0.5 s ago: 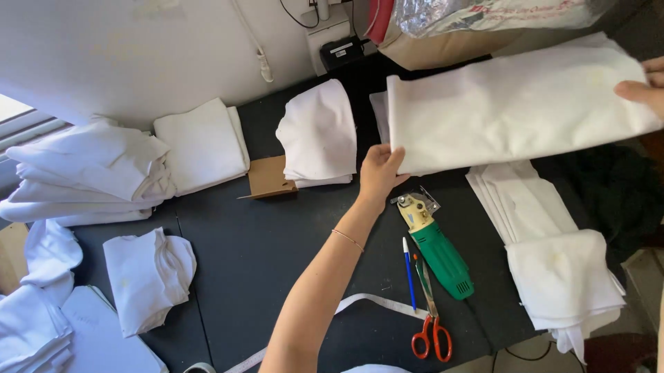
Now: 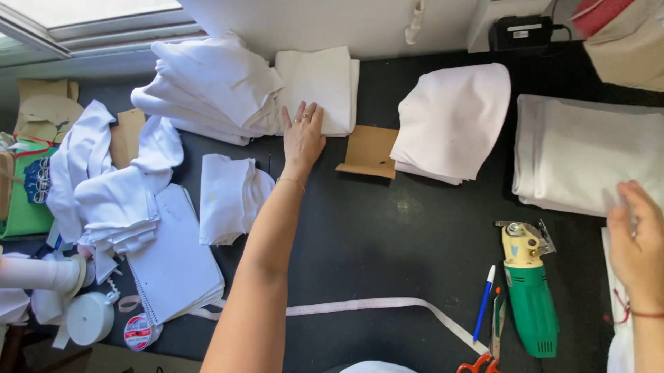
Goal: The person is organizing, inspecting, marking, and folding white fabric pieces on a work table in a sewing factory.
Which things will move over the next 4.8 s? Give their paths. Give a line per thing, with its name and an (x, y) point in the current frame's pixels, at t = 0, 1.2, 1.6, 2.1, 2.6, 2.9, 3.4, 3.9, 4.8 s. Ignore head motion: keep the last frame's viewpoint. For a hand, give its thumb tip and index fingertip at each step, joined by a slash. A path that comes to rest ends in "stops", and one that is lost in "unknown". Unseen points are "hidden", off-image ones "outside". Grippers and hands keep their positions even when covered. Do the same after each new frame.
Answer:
folded white fabric pieces with a rounded corner: (316, 90) (354, 281) (362, 269) (370, 267) (360, 274) stops
roll of masking tape: (248, 290) (248, 290) (248, 290) (249, 295) (300, 302) (324, 304) (329, 304) (335, 303) hidden
left hand: (318, 136)/(321, 111) (229, 269)/(259, 259) (272, 296)/(290, 282) (251, 316)/(261, 299) (280, 343)/(279, 339) (313, 349)/(313, 344) (325, 321)/(328, 317) (313, 323)/(326, 303) (335, 332)/(335, 337)
right hand: (619, 210)/(622, 189) (394, 317)/(417, 296) (434, 319)/(448, 311) (423, 321)/(421, 299) (293, 352)/(290, 330) (315, 342)/(315, 339) (342, 347)/(344, 349) (413, 287)/(435, 282) (344, 333)/(348, 339)

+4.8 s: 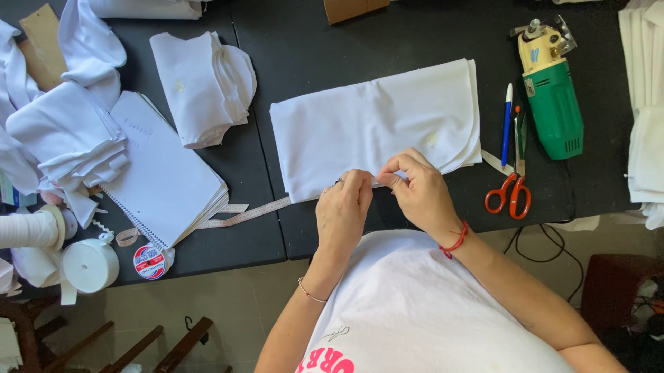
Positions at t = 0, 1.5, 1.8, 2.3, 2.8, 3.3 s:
left hand: (366, 182)/(367, 186) (443, 160)/(434, 158) (437, 157)/(432, 157) (386, 105)/(387, 108) (366, 98)/(369, 99) (300, 145)/(287, 151)
right hand: (379, 171)/(385, 177) (458, 142)/(493, 108) (452, 147)/(490, 110) (463, 146)/(494, 116) (429, 145)/(449, 128) (441, 115)/(462, 115)

